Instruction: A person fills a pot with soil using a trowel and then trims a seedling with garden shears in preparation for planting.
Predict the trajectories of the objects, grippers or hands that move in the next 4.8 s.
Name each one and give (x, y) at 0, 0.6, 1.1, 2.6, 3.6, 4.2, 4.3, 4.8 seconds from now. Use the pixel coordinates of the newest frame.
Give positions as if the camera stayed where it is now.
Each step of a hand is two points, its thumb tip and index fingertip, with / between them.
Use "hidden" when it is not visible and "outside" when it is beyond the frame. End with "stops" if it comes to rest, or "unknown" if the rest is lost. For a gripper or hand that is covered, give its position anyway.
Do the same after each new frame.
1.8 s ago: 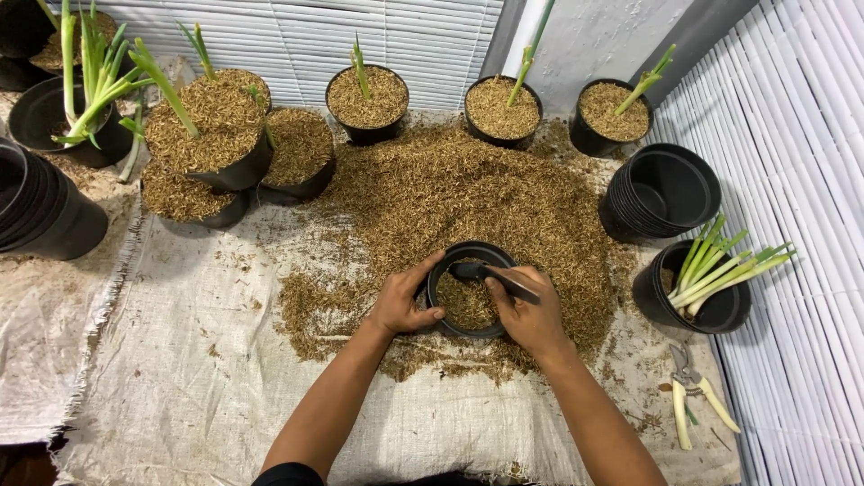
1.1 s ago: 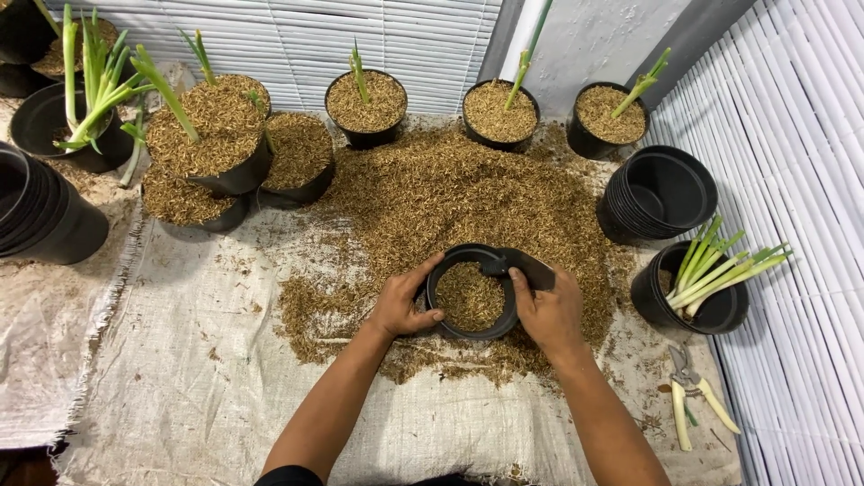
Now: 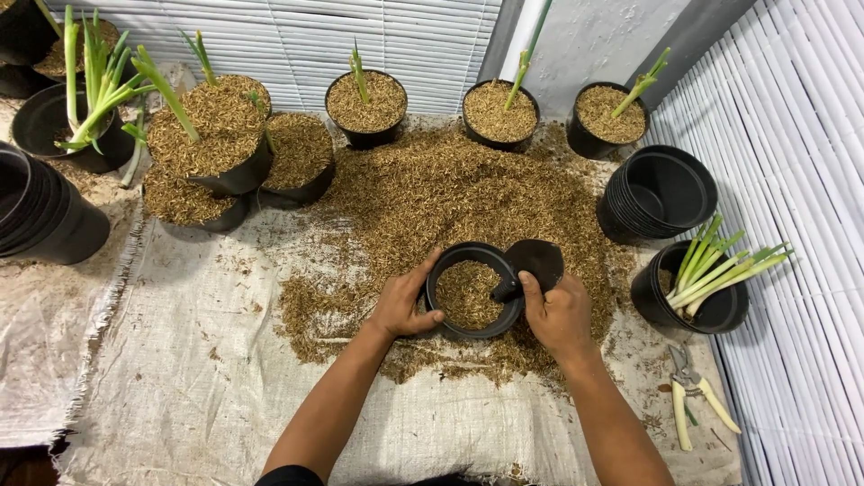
black garden trowel: (524, 270) (494, 295) (485, 300) (484, 284) (547, 269) (563, 312) (554, 307) (525, 274)
left hand: (442, 318)/(438, 255) (432, 302)/(436, 255) (432, 300)/(436, 258) (435, 307)/(437, 254) (448, 323)/(442, 253) stops
right hand: (526, 277)/(533, 311) (491, 290)/(494, 316) (477, 303)/(475, 298) (473, 289)/(485, 317) (557, 312)/(564, 285) (590, 334)/(588, 333) (572, 326)/(570, 325) (525, 301)/(526, 301)

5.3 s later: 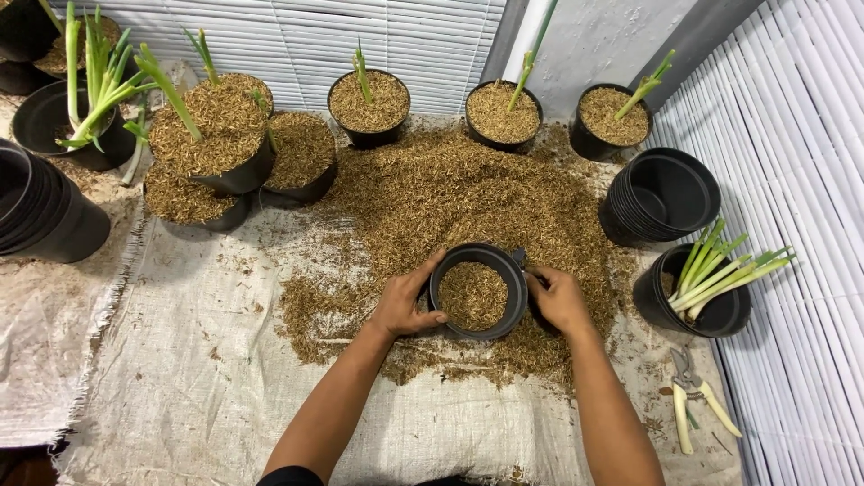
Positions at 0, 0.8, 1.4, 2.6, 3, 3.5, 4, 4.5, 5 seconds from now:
black garden trowel: (525, 266) (546, 256) (530, 255) (518, 272) (535, 262) (540, 265) (525, 272) (507, 282) (532, 264)
left hand: (450, 322)/(445, 255) (450, 322)/(445, 254) (450, 323)/(445, 254) (449, 322)/(444, 255) (450, 322)/(445, 255) (430, 290)/(439, 252) (436, 298)/(439, 252) (433, 293)/(440, 251) (439, 302)/(438, 250)
right hand: (522, 281)/(518, 279) (564, 286)/(563, 278) (549, 285)/(549, 260) (499, 282)/(506, 286) (522, 280)/(528, 302) (529, 278)/(537, 319) (513, 292)/(522, 324) (495, 284)/(495, 303) (525, 273)/(535, 308)

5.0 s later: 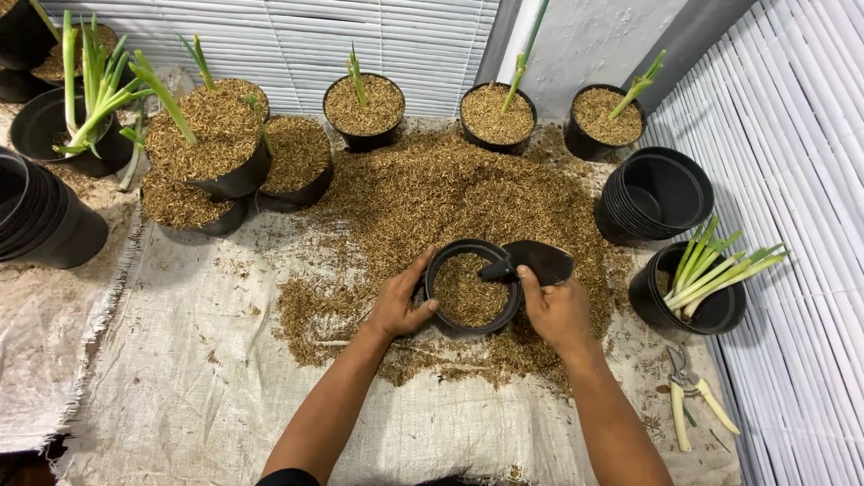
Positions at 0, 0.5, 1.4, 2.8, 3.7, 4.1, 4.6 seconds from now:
black garden trowel: (527, 263) (534, 262) (505, 284) (517, 262) (530, 261) (504, 271) (525, 267)
right hand: (519, 272)/(530, 308) (529, 273)/(543, 321) (497, 304)/(502, 330) (514, 270)/(520, 280) (528, 269)/(532, 307) (511, 275)/(507, 271) (518, 270)/(526, 298)

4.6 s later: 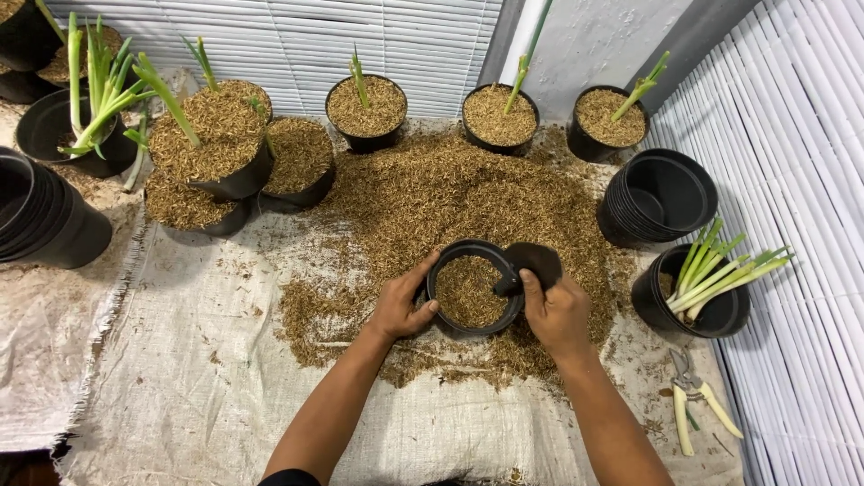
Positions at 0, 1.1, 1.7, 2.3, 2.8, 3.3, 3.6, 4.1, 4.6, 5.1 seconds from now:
black garden trowel: (527, 269) (497, 287) (485, 282) (502, 269) (498, 273) (521, 261) (528, 261) (523, 253) (538, 253) (562, 317)
right hand: (520, 272)/(527, 300) (489, 292)/(507, 330) (472, 287)/(482, 313) (494, 271)/(503, 298) (486, 280)/(496, 306) (516, 270)/(523, 301) (523, 271)/(533, 306) (498, 279)/(506, 282) (549, 281)/(551, 257) (585, 344)/(579, 332)

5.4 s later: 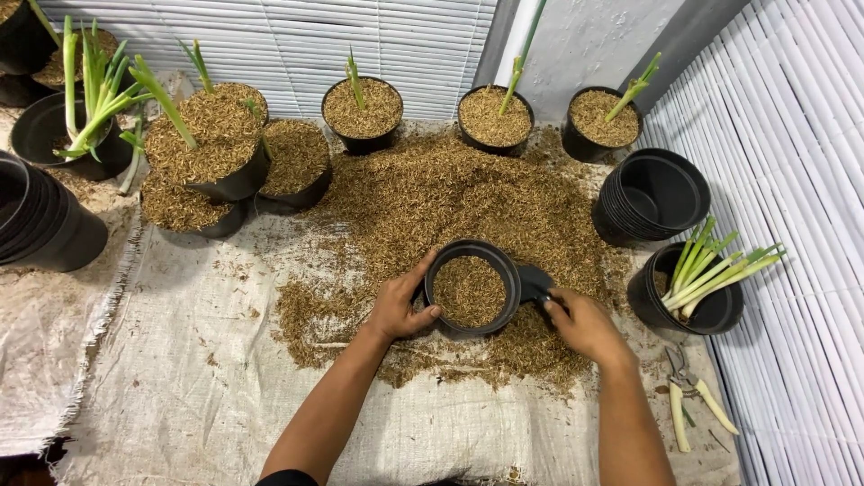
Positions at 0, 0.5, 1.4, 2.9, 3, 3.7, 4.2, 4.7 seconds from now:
black garden trowel: (544, 292) (529, 272) (536, 248) (502, 274) (504, 271) (496, 268) (488, 275) (493, 267)
right hand: (553, 317)/(554, 303) (530, 291)/(535, 277) (542, 280)/(547, 273) (491, 286)/(500, 311) (495, 285)/(505, 310) (487, 279)/(494, 302) (477, 277)/(482, 306) (489, 276)/(497, 302)

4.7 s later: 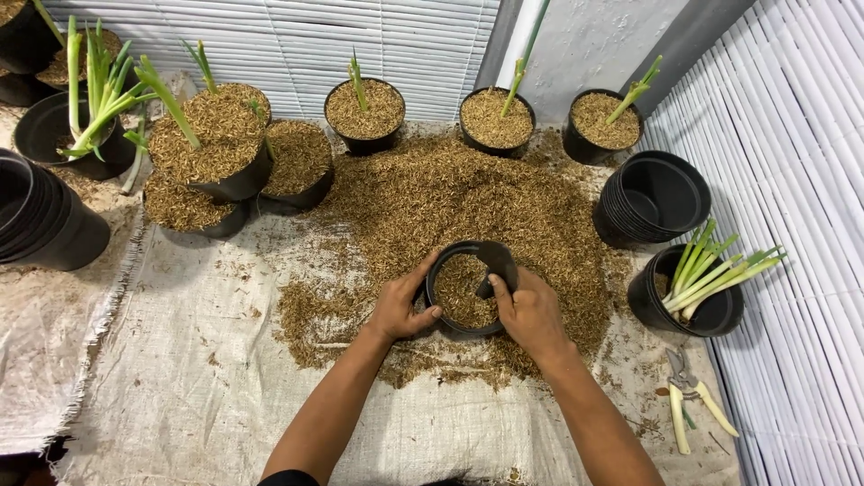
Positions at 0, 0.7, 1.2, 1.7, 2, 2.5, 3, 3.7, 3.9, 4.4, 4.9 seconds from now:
black garden trowel: (494, 269) (486, 270) (487, 268) (489, 266) (485, 268) (488, 267) (581, 228) (533, 268) (539, 278) stops
right hand: (490, 278)/(498, 304) (480, 279)/(484, 302) (482, 280)/(489, 307) (481, 278)/(489, 295) (474, 280)/(484, 303) (482, 276)/(490, 298) (568, 238)/(551, 263) (543, 264)/(557, 245) (504, 303)/(494, 298) (487, 306)/(489, 310) (482, 308)/(488, 308)

